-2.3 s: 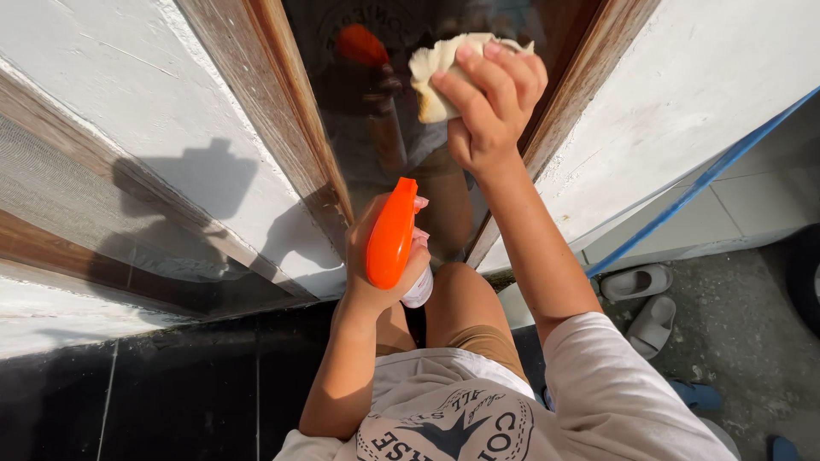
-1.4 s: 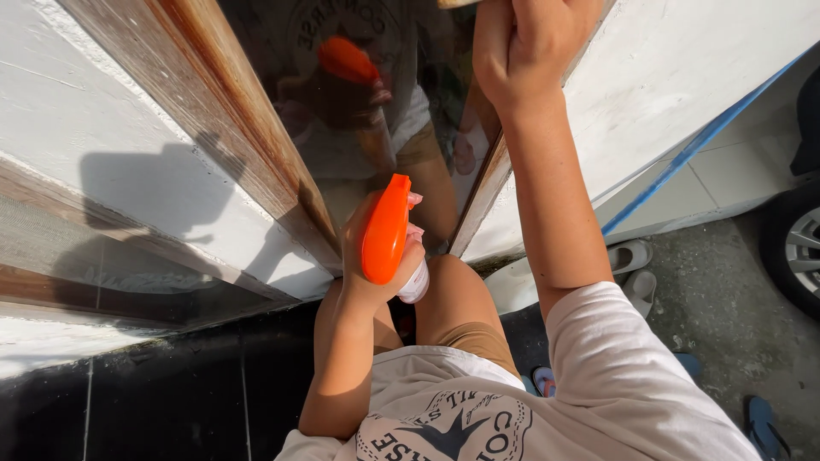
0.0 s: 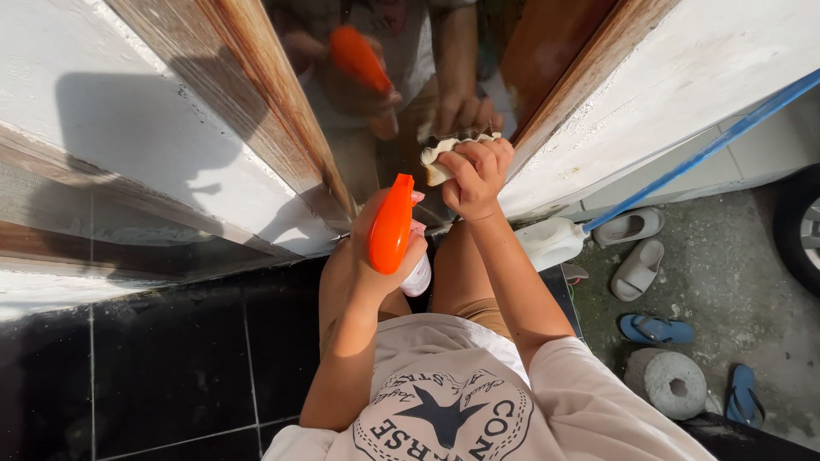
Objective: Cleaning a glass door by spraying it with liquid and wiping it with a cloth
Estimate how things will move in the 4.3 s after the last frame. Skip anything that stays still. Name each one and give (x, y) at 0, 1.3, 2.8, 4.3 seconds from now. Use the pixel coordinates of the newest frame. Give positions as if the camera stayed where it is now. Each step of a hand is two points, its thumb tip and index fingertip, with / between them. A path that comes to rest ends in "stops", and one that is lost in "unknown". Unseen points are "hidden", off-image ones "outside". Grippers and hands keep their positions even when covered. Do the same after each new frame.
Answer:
spray bottle with orange trigger head: (396, 232) (377, 255) (346, 270) (339, 272)
cream wiping cloth: (451, 156) (411, 196) (356, 107) (385, 202)
left hand: (414, 233)/(411, 200) (402, 249)/(387, 217) (361, 265)/(359, 236) (361, 270)/(353, 241)
right hand: (461, 167)/(440, 156) (404, 210)/(402, 205) (360, 137)/(332, 122) (382, 216)/(374, 215)

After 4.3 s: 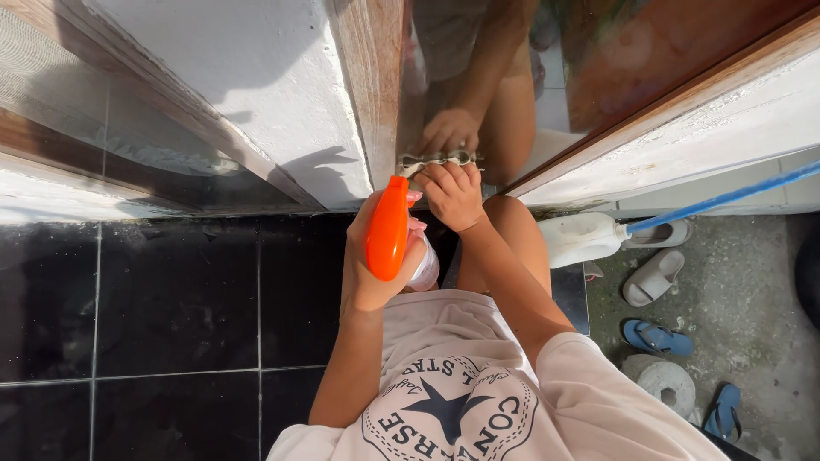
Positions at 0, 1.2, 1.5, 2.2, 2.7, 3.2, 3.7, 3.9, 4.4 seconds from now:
spray bottle with orange trigger head: (392, 236) (421, 230) (427, 226) (436, 255) (439, 264) (449, 241) (447, 215) (460, 208) (474, 208)
cream wiping cloth: (433, 165) (465, 184) (488, 168) (586, 107) (579, 101) (539, 133) (488, 184) (536, 170) (536, 168)
left hand: (415, 237)/(414, 204) (441, 233)/(442, 202) (448, 231)/(452, 200) (448, 242)/(449, 231) (447, 236)/(439, 238) (464, 237)/(466, 211) (468, 216)/(468, 190) (481, 214)/(482, 186) (499, 213)/(497, 195)
right hand: (427, 180)/(418, 177) (457, 187)/(448, 186) (501, 185)/(483, 173) (600, 125)/(584, 109) (598, 120)/(582, 99) (548, 148)/(535, 134) (484, 193)/(474, 185) (537, 190)/(532, 181) (532, 183)/(524, 169)

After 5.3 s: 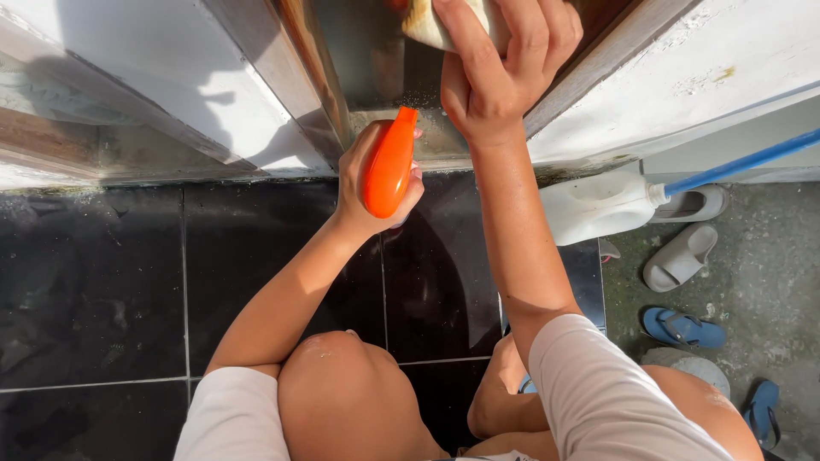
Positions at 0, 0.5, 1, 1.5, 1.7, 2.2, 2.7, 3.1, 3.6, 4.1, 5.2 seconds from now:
spray bottle with orange trigger head: (389, 166) (360, 196) (345, 198) (346, 206) (339, 207) (336, 206) (335, 206) (352, 204) (369, 209) (391, 213) (393, 212)
cream wiping cloth: (455, 22) (408, 165) (397, 54) (382, 160) (387, 159) (379, 137) (387, 164) (405, 133) (412, 165) (470, 131) (470, 153)
left hand: (409, 167)/(416, 160) (384, 195)/(381, 170) (368, 196)/(366, 176) (371, 201)/(367, 186) (362, 202)/(360, 192) (359, 202)/(354, 180) (358, 202)/(354, 179) (374, 201)/(372, 181) (394, 206)/(389, 183) (409, 210)/(412, 195) (420, 216)/(412, 189)
right hand: (494, 35)/outside (407, 169)/(398, 165) (390, 75)/(370, 50) (379, 172)/(378, 169) (382, 175)/(376, 169) (369, 153)/(355, 142) (388, 184)/(376, 173) (405, 151)/(396, 138) (421, 176)/(403, 172) (466, 105)/(490, 99) (472, 159)/(468, 160)

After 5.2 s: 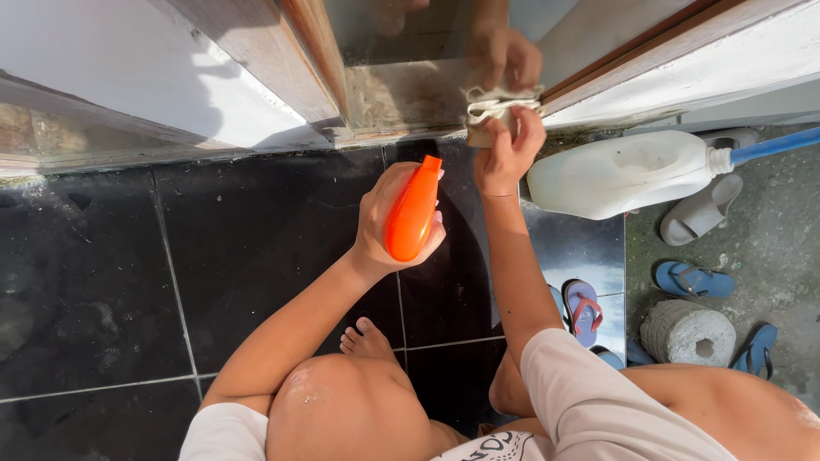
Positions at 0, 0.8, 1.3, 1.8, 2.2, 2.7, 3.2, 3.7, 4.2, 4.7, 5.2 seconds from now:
spray bottle with orange trigger head: (413, 211) (377, 200) (363, 203) (348, 204) (342, 209) (347, 208) (338, 208) (344, 208) (339, 203) (346, 211) (355, 213)
cream wiping cloth: (495, 118) (472, 75) (414, 151) (384, 100) (382, 149) (399, 60) (386, 131) (416, 100) (384, 127) (398, 148) (425, 109)
left hand: (445, 213)/(437, 184) (408, 196)/(400, 169) (394, 198)/(385, 171) (369, 199)/(375, 185) (363, 202)/(367, 192) (381, 200)/(377, 188) (369, 200)/(360, 173) (363, 200)/(372, 190) (361, 196)/(365, 186) (379, 202)/(373, 182) (391, 207)/(383, 190)
right hand: (497, 125)/(492, 126) (451, 138)/(472, 70) (429, 144)/(412, 138) (379, 127)/(377, 87) (387, 150)/(381, 145) (398, 91)/(374, 47) (375, 146)/(376, 143) (403, 134)/(395, 129) (374, 133)/(364, 132) (400, 173)/(383, 160) (422, 125)/(408, 113)

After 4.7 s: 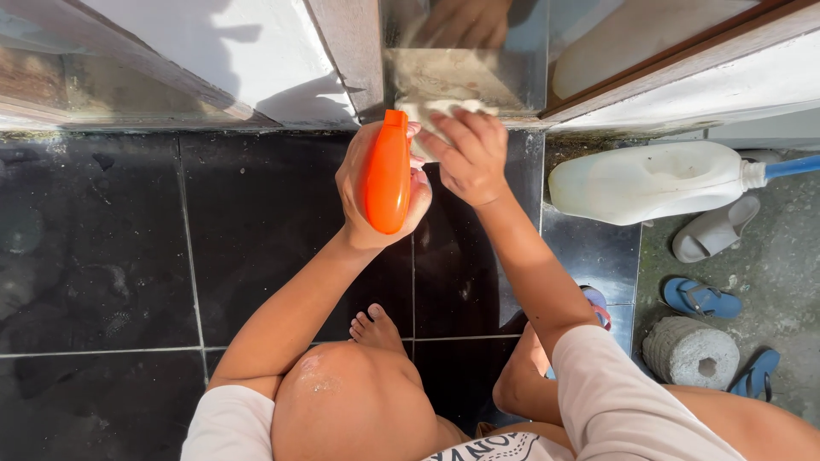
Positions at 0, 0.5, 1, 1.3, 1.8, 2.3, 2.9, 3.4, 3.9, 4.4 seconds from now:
spray bottle with orange trigger head: (387, 175) (395, 178) (408, 180) (413, 182) (406, 186) (415, 190) (410, 193) (402, 187) (394, 189) (365, 191)
cream wiping cloth: (436, 123) (469, 84) (470, 129) (579, 50) (490, 117) (639, 61) (500, 130) (577, 51) (450, 129) (506, 24)
left hand: (420, 169)/(417, 147) (431, 176)/(425, 157) (443, 177)/(441, 151) (438, 180)/(444, 170) (433, 184)/(436, 172) (450, 190)/(445, 165) (448, 195)/(441, 168) (425, 182)/(434, 170) (416, 186)/(424, 171) (402, 177)/(401, 155)
right hand: (435, 149)/(418, 134) (465, 99)/(451, 87) (479, 154)/(466, 132) (621, 69)/(608, 25) (501, 127)/(488, 113) (653, 87)/(644, 67) (515, 136)/(505, 132) (615, 66)/(603, 32) (471, 135)/(453, 122) (489, 142)/(497, 36)

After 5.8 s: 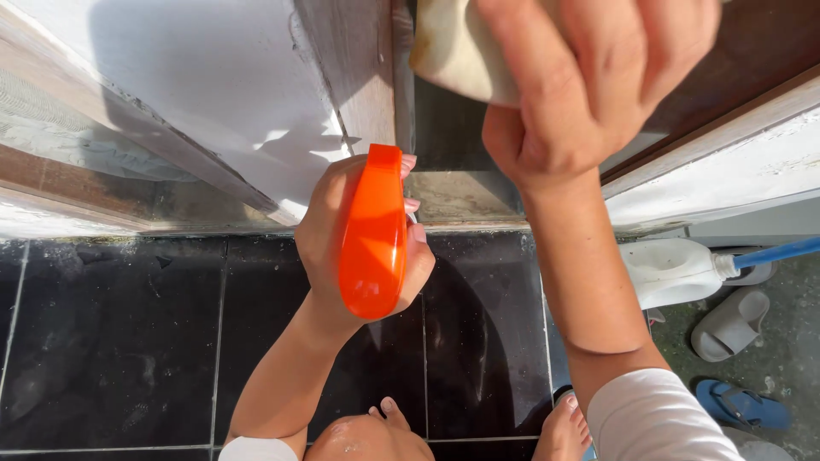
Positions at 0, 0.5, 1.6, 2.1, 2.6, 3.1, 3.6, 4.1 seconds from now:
spray bottle with orange trigger head: (374, 234) (369, 254) (385, 234) (385, 248) (474, 227) (426, 248) (402, 266) (378, 254)
cream wiping cloth: (471, 49) (433, 223) (483, 157) (433, 231) outside (453, 170) (442, 224) (522, 4)
left hand: (409, 222)/(400, 171) (402, 242)/(405, 221) (425, 222)/(424, 197) (418, 240)/(414, 188) (501, 226)/(517, 182) (465, 242)/(462, 189) (451, 260)/(437, 215) (415, 245)/(416, 214)
right hand: (536, 77)/outside (436, 232)/(421, 222) (499, 196)/(491, 146) (429, 240)/(422, 231) outside (468, 192)/(461, 176) (448, 230)/(445, 225) outside

